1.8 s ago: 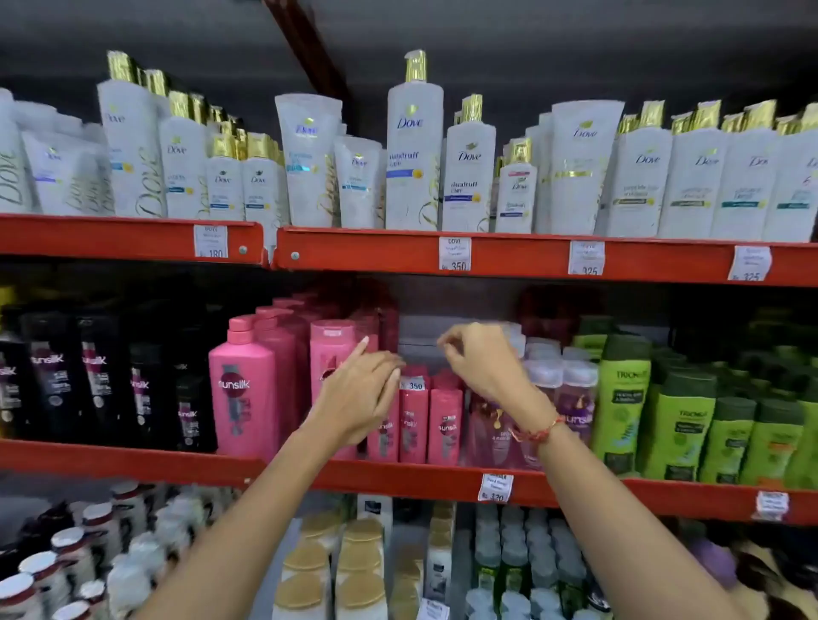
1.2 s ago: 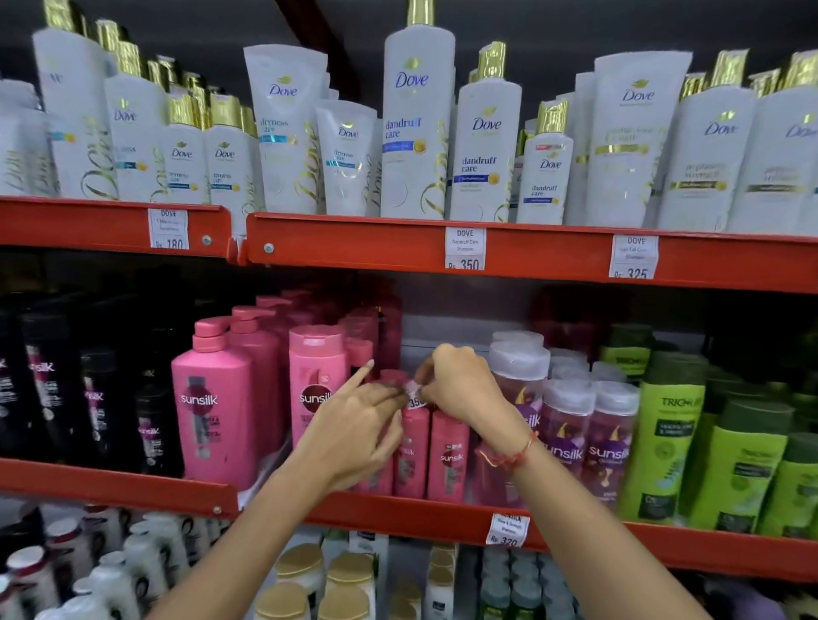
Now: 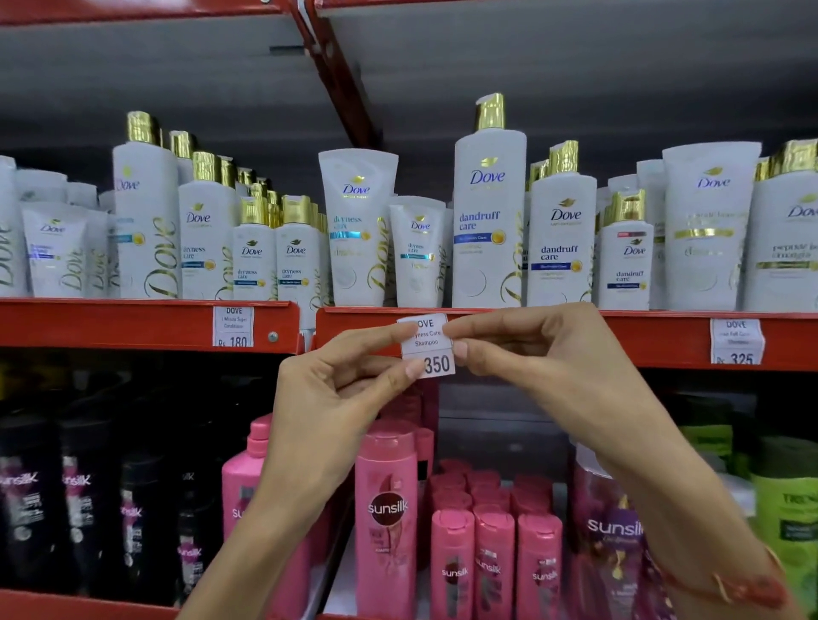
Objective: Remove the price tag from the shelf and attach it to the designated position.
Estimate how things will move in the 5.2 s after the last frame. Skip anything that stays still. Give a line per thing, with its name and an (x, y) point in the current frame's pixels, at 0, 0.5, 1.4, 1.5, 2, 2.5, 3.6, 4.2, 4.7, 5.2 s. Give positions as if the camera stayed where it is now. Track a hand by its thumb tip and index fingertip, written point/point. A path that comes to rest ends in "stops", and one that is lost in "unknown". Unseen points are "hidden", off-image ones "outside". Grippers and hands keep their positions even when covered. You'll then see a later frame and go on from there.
white Dove Rs. 350 price tag: (427, 346) (371, 330) (365, 334) stops
white Sunsilk Rs. 320 price tag: outside outside outside outside outside outside outside outside (472, 615) (467, 611)
left hand: (421, 371)/(417, 326) (367, 338)/(366, 304) (348, 341)/(350, 319) (348, 344)/(350, 329) (349, 340)/(347, 322) (405, 418)/(405, 401) outside outside/(457, 604) outside/(440, 583) outside/(434, 569)
right hand: (454, 348)/(446, 332) (386, 335)/(386, 307) (388, 336)/(394, 321) (389, 339)/(393, 324) (384, 341)/(391, 335) (455, 403)/(456, 387) outside outside outside/(507, 590) (504, 616)/(494, 584)

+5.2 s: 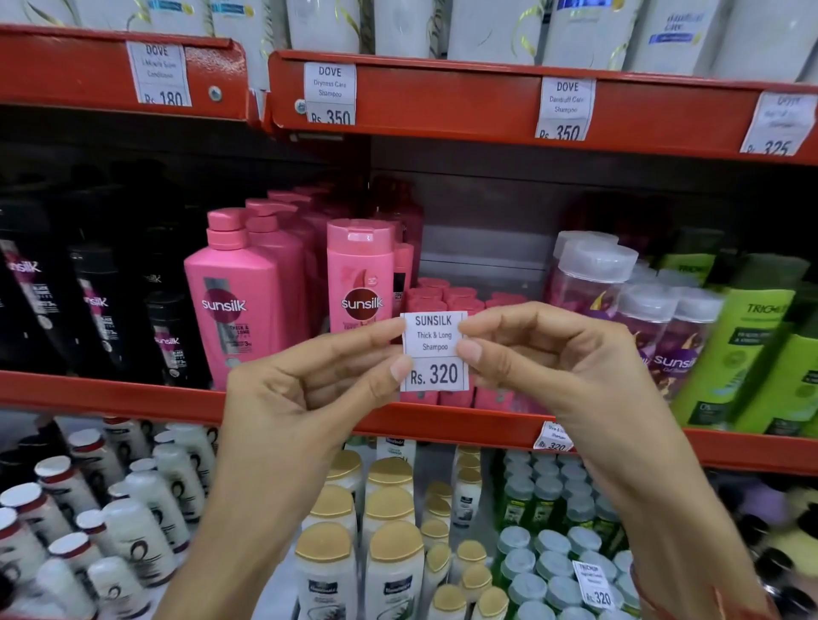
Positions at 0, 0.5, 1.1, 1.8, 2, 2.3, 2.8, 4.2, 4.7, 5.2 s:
white Sunsilk Rs. 320 price tag: (435, 352) (390, 416) (378, 420) stops
white Trichup Rs. 320 price tag: (593, 584) (593, 584) (593, 584) (593, 584) (593, 584) (593, 584) (599, 572) outside (717, 433) (722, 447)
left hand: (409, 373)/(404, 319) (377, 423)/(374, 395) (355, 437)/(366, 413) (436, 455)/(438, 439) (524, 505)/(523, 499) (574, 590)/(577, 590) (574, 578)/(590, 565) (817, 384)/(812, 339) (701, 446)/(700, 426) (685, 456)/(699, 439)
right hand: (471, 358)/(464, 336) (403, 431)/(401, 404) (405, 429)/(395, 409) (473, 436)/(472, 427) (531, 467)/(528, 460) (614, 551)/(613, 562) (598, 573)/(600, 554) outside (724, 447)/(721, 425) (732, 466)/(734, 450)

